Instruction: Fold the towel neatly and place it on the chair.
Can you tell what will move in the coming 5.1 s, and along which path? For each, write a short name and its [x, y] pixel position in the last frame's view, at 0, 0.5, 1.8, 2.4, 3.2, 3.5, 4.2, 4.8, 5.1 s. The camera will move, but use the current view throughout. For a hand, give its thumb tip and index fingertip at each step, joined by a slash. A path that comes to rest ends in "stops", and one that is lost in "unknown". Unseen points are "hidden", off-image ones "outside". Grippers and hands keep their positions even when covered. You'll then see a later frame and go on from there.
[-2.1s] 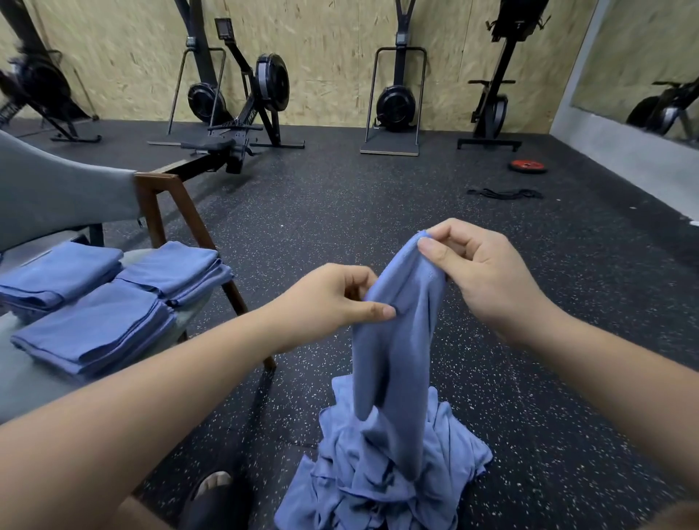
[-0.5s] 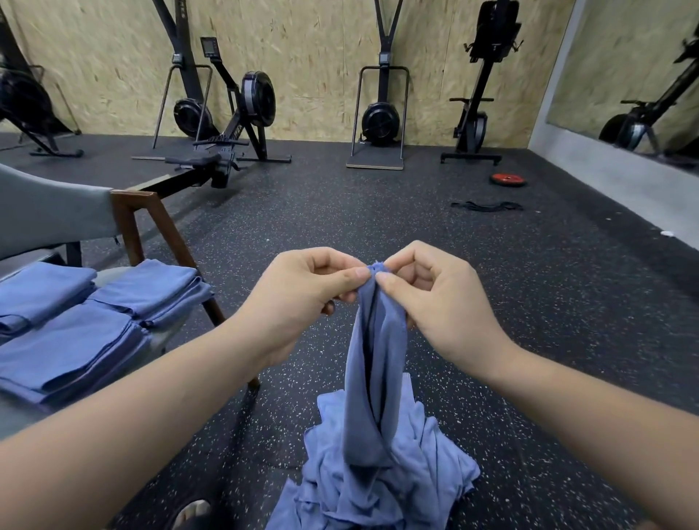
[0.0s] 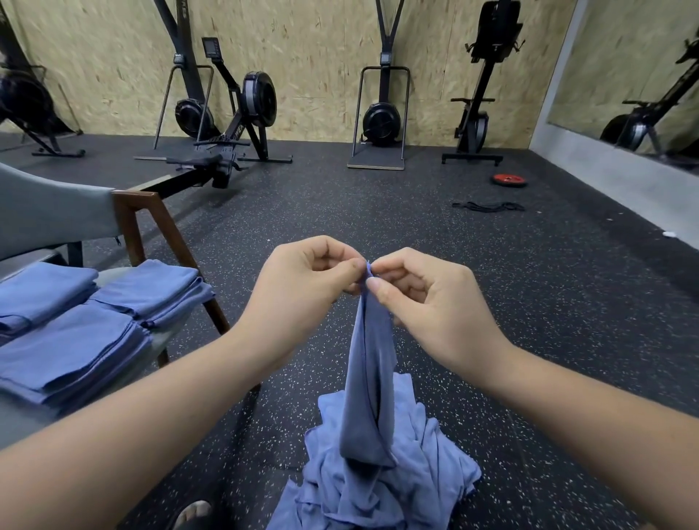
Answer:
blue towel with printed logo: [369, 372] [363, 369] [385, 355] [407, 363] [433, 341] [422, 329] [402, 328] [407, 380] [418, 358]
left hand: [358, 266]/[360, 269] [355, 280]/[357, 278] [357, 285]/[364, 278] [396, 327]/[384, 307] [400, 330]/[385, 338] [385, 325]/[372, 323] [359, 295]/[360, 297] [380, 327]/[377, 323] [380, 342]/[381, 345]
right hand: [378, 283]/[371, 279] [375, 329]/[377, 309] [395, 309]/[392, 261] [400, 282]/[418, 286] [428, 252]/[433, 257] [451, 231]/[455, 236] [439, 243]/[451, 237] [398, 316]/[413, 317] [406, 300]/[421, 303]

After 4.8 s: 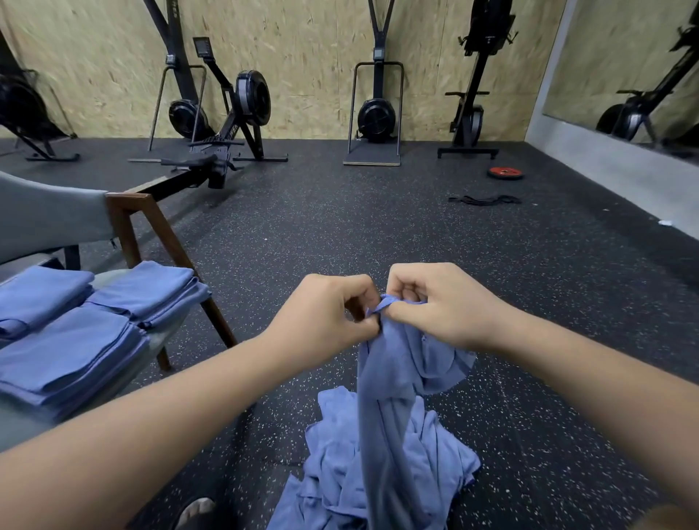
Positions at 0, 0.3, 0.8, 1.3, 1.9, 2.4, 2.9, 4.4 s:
blue towel with printed logo: [399, 372] [410, 350] [397, 332] [393, 332] [389, 321] [396, 408] [402, 387] [421, 347]
left hand: [371, 321]/[369, 316] [373, 336]/[374, 338] [367, 324]/[351, 321] [346, 343]/[338, 338] [302, 316]/[306, 311] [352, 339]/[361, 338] [348, 335]/[335, 335] [306, 290]/[303, 298]
right hand: [389, 309]/[403, 310] [396, 292]/[410, 295] [426, 278]/[434, 280] [451, 259]/[461, 262] [439, 287]/[452, 284] [373, 363]/[378, 346] [379, 331]/[399, 333] [426, 308]/[444, 315]

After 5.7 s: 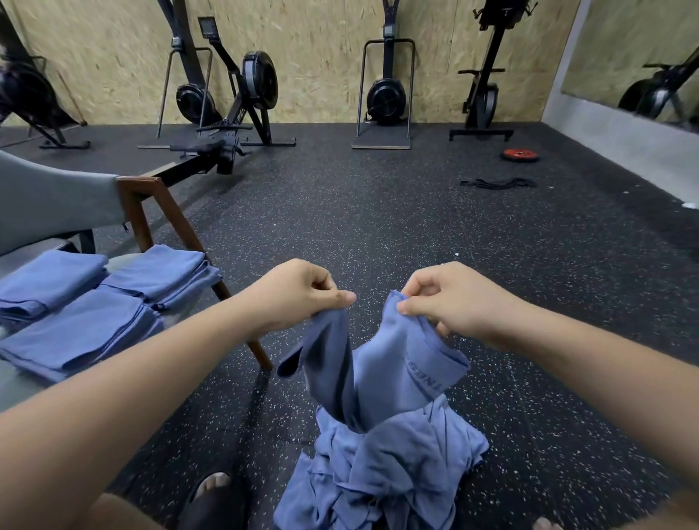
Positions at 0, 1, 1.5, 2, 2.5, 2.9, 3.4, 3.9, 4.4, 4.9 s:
blue towel with printed logo: [382, 369] [383, 347] [367, 349] [389, 347] [388, 331] [415, 338] [380, 323] [380, 333] [389, 318] [379, 326]
left hand: [355, 295]/[324, 305] [369, 286]/[363, 293] [371, 286]/[378, 290] [369, 304]/[383, 281] [332, 284]/[352, 294] [391, 315]/[356, 312] [334, 286]/[325, 293] [340, 262]/[334, 258] [353, 281]/[336, 277] [347, 264]/[330, 245]
right hand: [401, 308]/[408, 313] [387, 285]/[392, 290] [394, 291]/[387, 279] [383, 287]/[388, 294] [405, 265]/[413, 265] [413, 252]/[419, 254] [424, 268]/[430, 267] [430, 255]/[432, 254] [438, 253]/[439, 251] [439, 265]/[437, 259]

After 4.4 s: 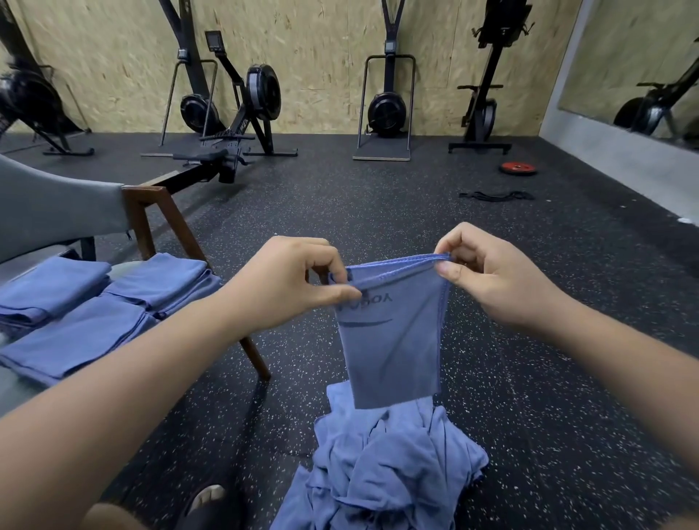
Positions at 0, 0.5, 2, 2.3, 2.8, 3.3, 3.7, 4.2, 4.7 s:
blue towel with printed logo: [391, 330] [381, 338] [412, 282] [408, 268] [419, 288] [428, 284] [435, 305] [431, 302] [426, 298]
left hand: [356, 293]/[339, 288] [350, 276]/[334, 257] [328, 301]/[321, 301] [315, 264]/[318, 244] [328, 322]/[328, 312] [328, 314]/[322, 309] [337, 353]/[341, 340] [338, 360]/[337, 338] [345, 311]/[314, 337]
right hand: [439, 267]/[441, 265] [440, 278]/[438, 272] [485, 203]/[487, 220] [502, 195]/[502, 213] [500, 209]/[500, 226] [513, 208]/[513, 231] [506, 223]/[508, 243] [500, 227]/[506, 250] [510, 226]/[512, 246]

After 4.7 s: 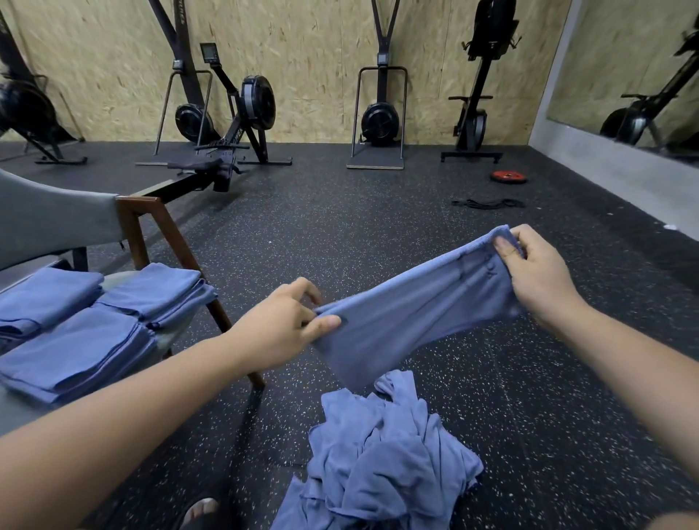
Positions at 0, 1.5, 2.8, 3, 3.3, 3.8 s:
blue towel with printed logo: [417, 306] [380, 334] [379, 336] [385, 299] [415, 312] [402, 306]
left hand: [338, 320]/[307, 346] [330, 267]/[306, 292] [353, 337]/[357, 299] [325, 307]/[324, 306] [352, 313]/[342, 306] [396, 345]/[396, 304]
right hand: [498, 236]/[500, 255] [422, 268]/[437, 287] [381, 294]/[386, 287] [401, 256]/[410, 257] [404, 265]/[416, 262] [399, 277]/[414, 268]

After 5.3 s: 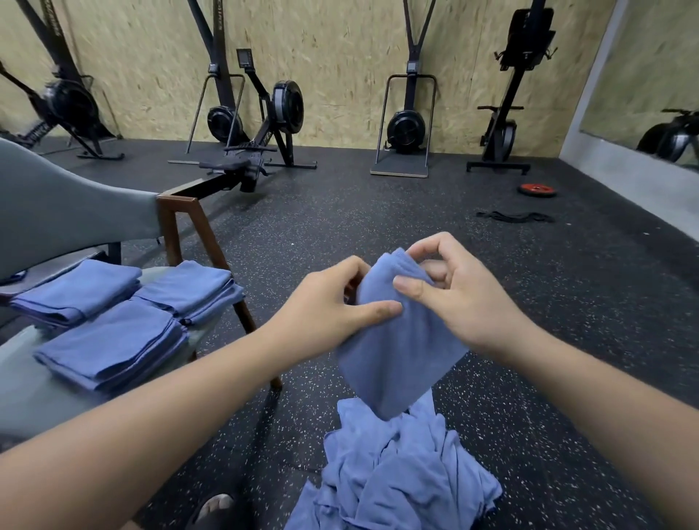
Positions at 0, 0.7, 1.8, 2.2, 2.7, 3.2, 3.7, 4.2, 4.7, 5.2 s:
blue towel with printed logo: [398, 337] [225, 289] [179, 276] stops
blue towel: hidden hidden hidden [387, 479] [405, 479] [387, 468] [403, 371] [419, 371] [384, 429] [438, 398]
left hand: [396, 311]/[373, 293] [205, 253]/[184, 265] [261, 289]/[256, 284] [341, 420]/[336, 410] outside/[367, 509] [373, 420]/[370, 422] [348, 328]/[340, 326] [309, 282]/[305, 287] [397, 310]/[392, 304] [425, 342]/[419, 330]
right hand: [399, 281]/[408, 264] [255, 278]/[261, 279] [289, 303]/[293, 291] [366, 416]/[367, 410] outside/[397, 527] [409, 423]/[411, 425] [450, 300]/[450, 302] [474, 317]/[476, 319] [386, 328]/[393, 325] [425, 280]/[436, 287]

